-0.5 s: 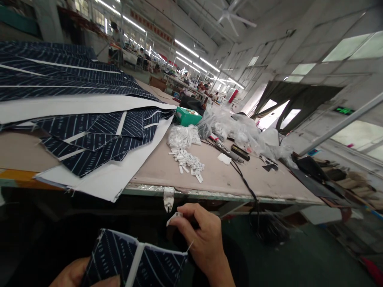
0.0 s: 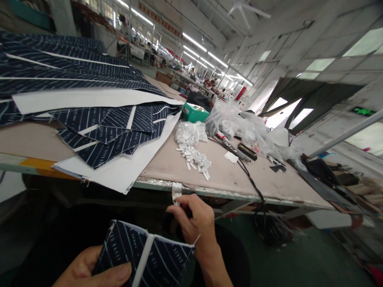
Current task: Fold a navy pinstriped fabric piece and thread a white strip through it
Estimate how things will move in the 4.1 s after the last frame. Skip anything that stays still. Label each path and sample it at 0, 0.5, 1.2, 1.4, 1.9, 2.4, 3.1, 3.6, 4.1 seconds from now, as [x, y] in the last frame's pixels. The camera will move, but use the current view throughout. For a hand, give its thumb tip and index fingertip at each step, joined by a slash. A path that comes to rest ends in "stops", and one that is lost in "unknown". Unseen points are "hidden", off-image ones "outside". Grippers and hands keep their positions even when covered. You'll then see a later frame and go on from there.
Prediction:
navy pinstriped fabric piece with white zipper: hidden [163, 261] [162, 233] [162, 229] [160, 233] [162, 229] [165, 227] [168, 223] [170, 225]
right hand: [170, 203]/[173, 205] [172, 252]/[171, 231] [181, 237]/[175, 236] [170, 241]/[172, 241] [186, 214]/[186, 231] [182, 210]/[181, 230] [182, 209]/[180, 227] [181, 205]/[179, 221] [181, 218]/[174, 222]

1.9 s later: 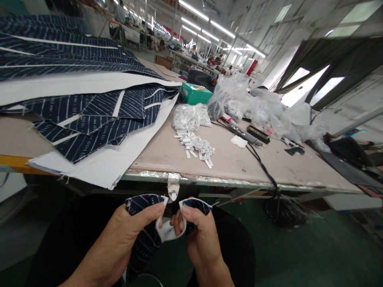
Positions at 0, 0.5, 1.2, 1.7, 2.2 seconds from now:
navy pinstriped fabric piece with white zipper: [153, 231] [155, 226] [157, 224] [161, 220] [166, 220]
left hand: [166, 202]/[162, 223] [171, 200]/[167, 223] [174, 199]/[169, 217] [177, 195]/[170, 211] [165, 213]/[162, 230]
right hand: [183, 208]/[183, 227] [178, 205]/[177, 225] [178, 203]/[177, 223] [176, 199]/[175, 217] [177, 213]/[172, 215]

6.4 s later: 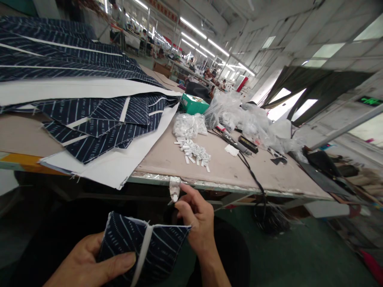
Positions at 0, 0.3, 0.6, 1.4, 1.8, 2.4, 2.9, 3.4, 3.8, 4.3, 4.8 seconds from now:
navy pinstriped fabric piece with white zipper: hidden [164, 251] [160, 250] [156, 234] [158, 225] [160, 222] [160, 222] [162, 222] stops
right hand: [182, 201]/[180, 190] [171, 240]/[172, 231] [173, 238]/[170, 239] [186, 218]/[179, 236] [182, 211]/[181, 232] [181, 206]/[179, 227] [181, 206]/[180, 224] [181, 203]/[179, 220] [181, 205]/[179, 223] [183, 204]/[182, 219] [180, 204]/[179, 218]

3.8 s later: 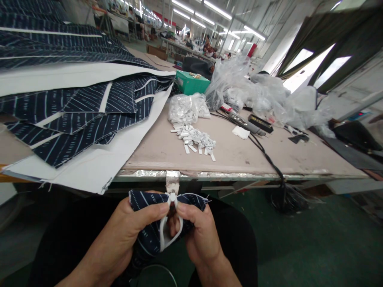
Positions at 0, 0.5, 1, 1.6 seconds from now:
left hand: [174, 204]/[172, 215] [174, 203]/[175, 208] [174, 203]/[172, 207] [174, 205]/[172, 214]

